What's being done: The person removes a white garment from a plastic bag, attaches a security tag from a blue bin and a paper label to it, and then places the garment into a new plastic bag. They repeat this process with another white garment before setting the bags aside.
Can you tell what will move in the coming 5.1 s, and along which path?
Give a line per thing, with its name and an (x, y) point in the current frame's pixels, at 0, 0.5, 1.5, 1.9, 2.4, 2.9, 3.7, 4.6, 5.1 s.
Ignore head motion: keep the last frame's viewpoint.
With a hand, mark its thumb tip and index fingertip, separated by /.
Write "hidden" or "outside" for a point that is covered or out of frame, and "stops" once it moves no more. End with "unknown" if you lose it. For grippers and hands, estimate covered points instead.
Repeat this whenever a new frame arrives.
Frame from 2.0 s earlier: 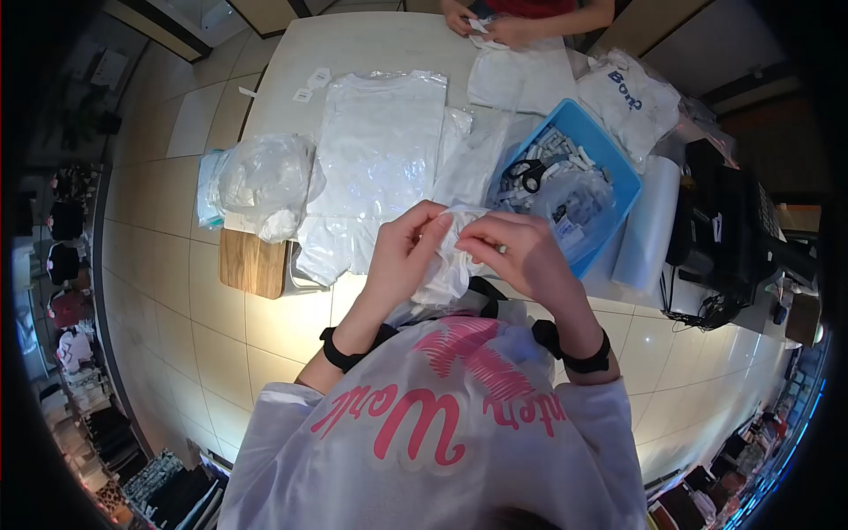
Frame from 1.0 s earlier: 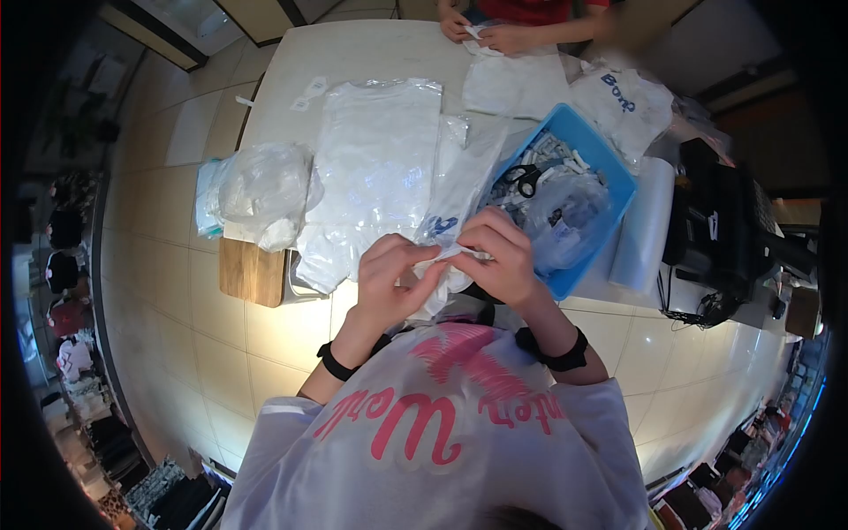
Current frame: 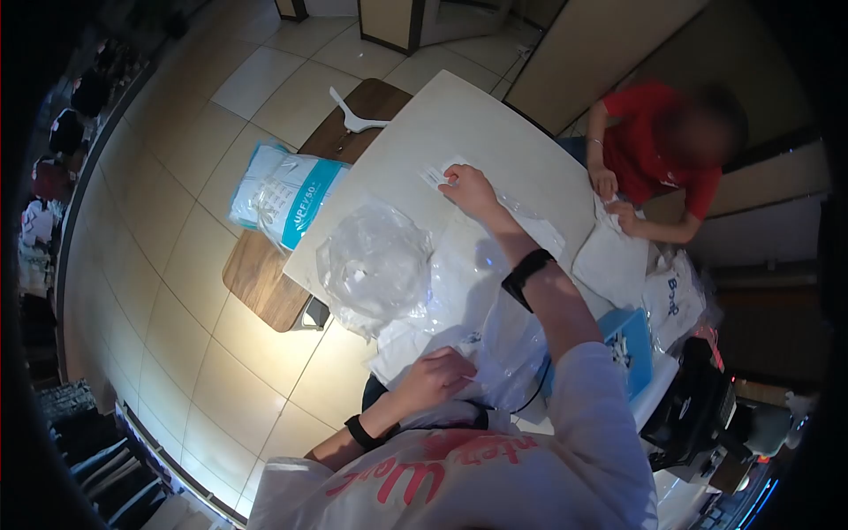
white garment in clear plastic bag: (484, 331) (467, 316) (502, 359) (557, 411) (572, 417) (576, 410) (571, 410) stops
small white paper label: (433, 176) (432, 178) (522, 299) (557, 429) (558, 444) (559, 443) (551, 444) (551, 435) (549, 435)
left hand: (465, 378)/(469, 372) (459, 366)/(462, 359) (479, 395)/(487, 392) (524, 446)/(533, 448) (532, 454)/(547, 456) (533, 450)/(544, 451) (532, 448)/(543, 452) (540, 439)/(549, 440) (533, 444)/(543, 445)
right hand: (440, 188)/(447, 176) (431, 190)/(440, 174) (534, 303)/(527, 292) (563, 424)/(560, 419) (561, 441)/(561, 431) (560, 442)/(559, 433) (552, 439)/(547, 436) (557, 444)/(563, 440) (552, 442)/(557, 440)

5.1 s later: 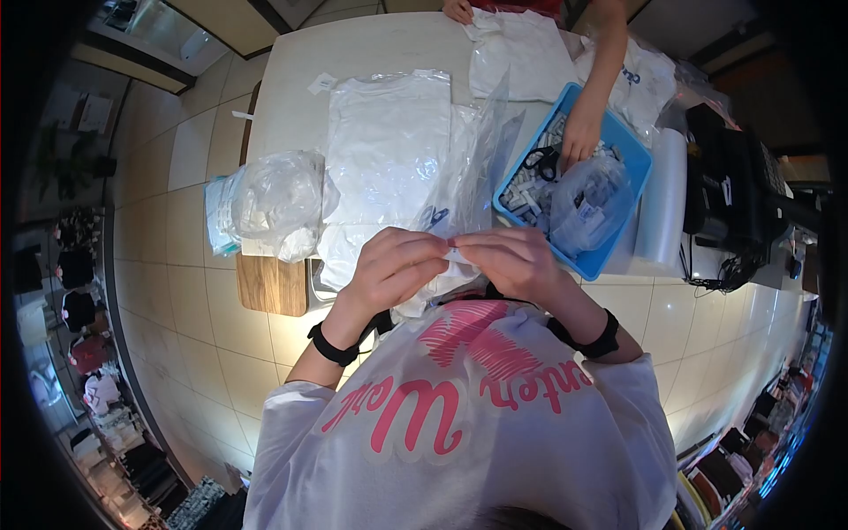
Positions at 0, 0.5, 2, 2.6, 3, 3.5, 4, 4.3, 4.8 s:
small gray security tag: hidden hidden (541, 171) (481, 226) (479, 230) (482, 232) (477, 239) (480, 246) (479, 248)
left hand: (438, 268)/(441, 262) (433, 268)/(438, 262) (439, 265)/(442, 258) (446, 259)/(449, 252) (444, 256)/(447, 250) (446, 258)/(449, 249) (445, 256)/(451, 249) (449, 251)/(459, 220) (444, 254)/(465, 233)
right hand: (472, 258)/(464, 250) (467, 259)/(461, 247) (542, 183)/(540, 175) (476, 239)/(471, 221) (479, 241)/(474, 222) (482, 245)/(479, 223) (483, 257)/(478, 231) (487, 265)/(480, 239) (480, 264)/(476, 239)

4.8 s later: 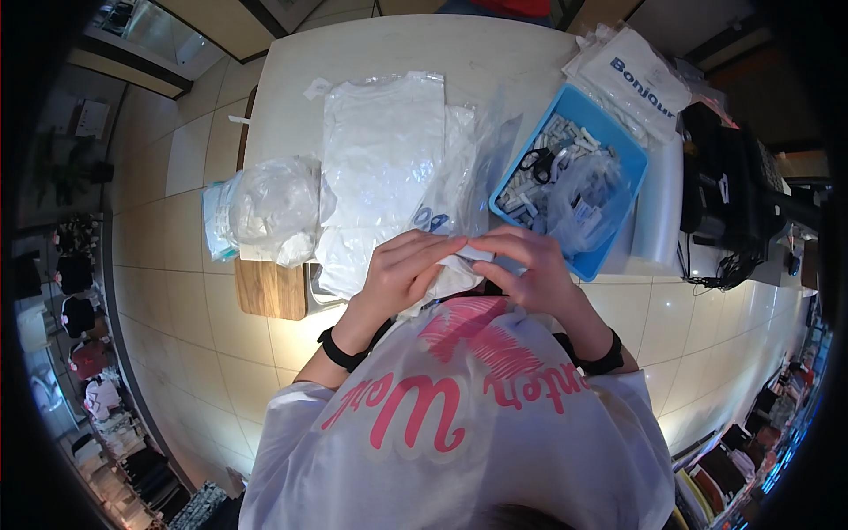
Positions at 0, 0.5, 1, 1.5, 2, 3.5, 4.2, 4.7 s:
white garment in clear plastic bag: (448, 207) (432, 207) (435, 187) (489, 203) (662, 94) (651, 77) (633, 71) (633, 71)
left hand: (440, 259)/(461, 238) (404, 307)/(379, 228) (415, 264)/(421, 226) (412, 244)/(440, 214) (381, 182)/(349, 101) (448, 217)/(449, 194) (425, 239)/(406, 205) (402, 188)/(379, 167)
right hand: (476, 269)/(472, 244) (486, 234)/(472, 212) (448, 240)/(420, 227) (521, 201)/(548, 150) (738, 120)/(737, 117) (690, 108)/(683, 110) (674, 115)/(686, 115) (527, 132)/(527, 105)

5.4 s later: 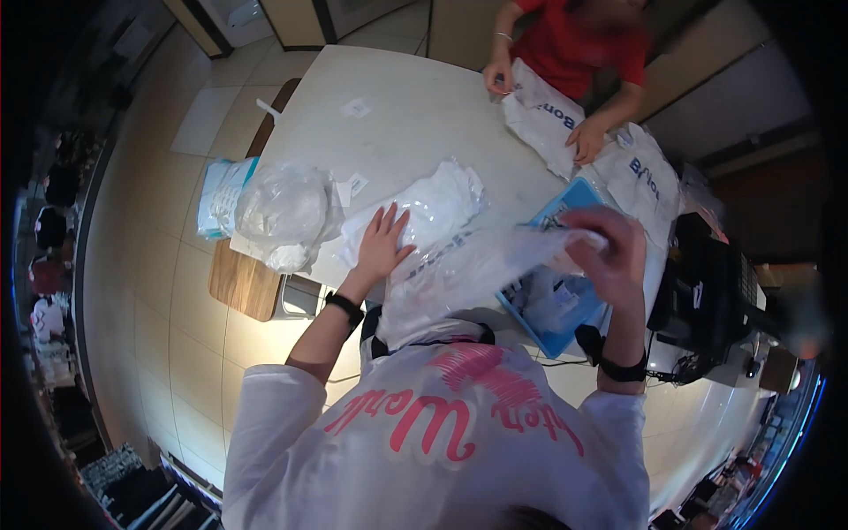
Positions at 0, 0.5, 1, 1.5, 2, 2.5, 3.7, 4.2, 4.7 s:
white garment in clear plastic bag: (470, 268) (473, 146) (412, 166) (448, 226) (458, 248) (456, 243) (470, 248) (452, 258) (450, 234)
left hand: (412, 246)/(407, 212) (413, 207)/(408, 172) (362, 175)/(380, 154) (446, 212)/(430, 220) (461, 217)/(480, 222) (469, 210)/(458, 239) (480, 198)/(454, 224) (445, 226)/(425, 228) (444, 221)/(442, 231)
right hand: (564, 244)/(563, 216) (529, 115)/(517, 110) (460, 185)/(456, 180) (458, 205)/(472, 206) (485, 217)/(480, 227) (472, 216)/(483, 223) (574, 178)/(568, 168) (479, 163)/(489, 152) (470, 222)/(463, 212)

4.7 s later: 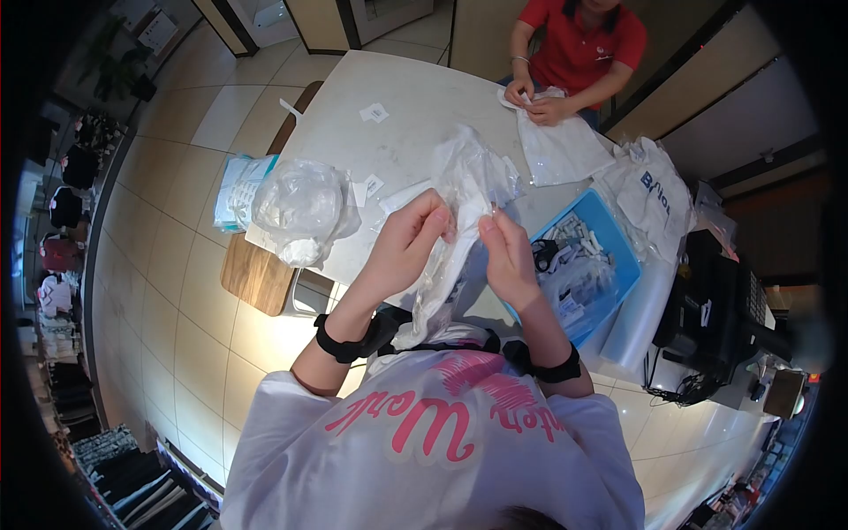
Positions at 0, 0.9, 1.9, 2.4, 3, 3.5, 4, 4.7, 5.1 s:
white garment in clear plastic bag: (458, 236) (445, 240) (425, 233) (425, 247) (428, 265) (437, 279) (446, 275) (455, 266) (443, 258)
left hand: (449, 217)/(448, 227) (425, 209)/(419, 196) (401, 204)/(405, 194) (429, 237)/(417, 223) (404, 207)/(402, 212) (441, 224)/(433, 223) (443, 269)/(438, 252) (428, 307)/(434, 301) (390, 221)/(394, 213)
right hand: (475, 221)/(470, 211) (472, 236)/(479, 235) (440, 239)/(437, 213) (441, 235)/(444, 232) (471, 238)/(470, 224) (450, 235)/(456, 212) (468, 222)/(475, 218) (477, 218)/(479, 215) (486, 252)/(483, 244)

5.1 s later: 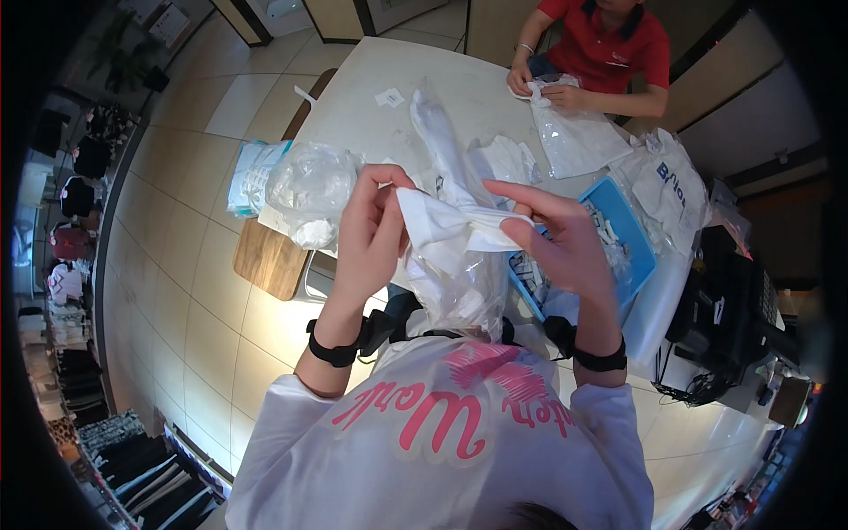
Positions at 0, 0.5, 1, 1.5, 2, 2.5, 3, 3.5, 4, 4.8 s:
white garment in clear plastic bag: (457, 232) (469, 232) (481, 234) (493, 240) (481, 244) (484, 251) (472, 252) (482, 237) (483, 239) (444, 222)
left hand: (404, 194)/(409, 186) (443, 262)/(450, 257) (452, 247)/(462, 230) (458, 269)/(469, 255) (475, 237)/(471, 225) (481, 211)/(471, 206) (464, 238)/(462, 231) (457, 269)/(451, 255) (473, 238)/(462, 224) (420, 166)/(433, 175)
right hand: (502, 227)/(499, 219) (513, 191)/(499, 193) (520, 201)/(503, 202) (518, 202)/(506, 209) (489, 228)/(486, 223) (481, 215)/(486, 205) (493, 212)/(483, 195) (495, 189)/(494, 191) (492, 188)/(491, 186) (455, 230)/(462, 209)

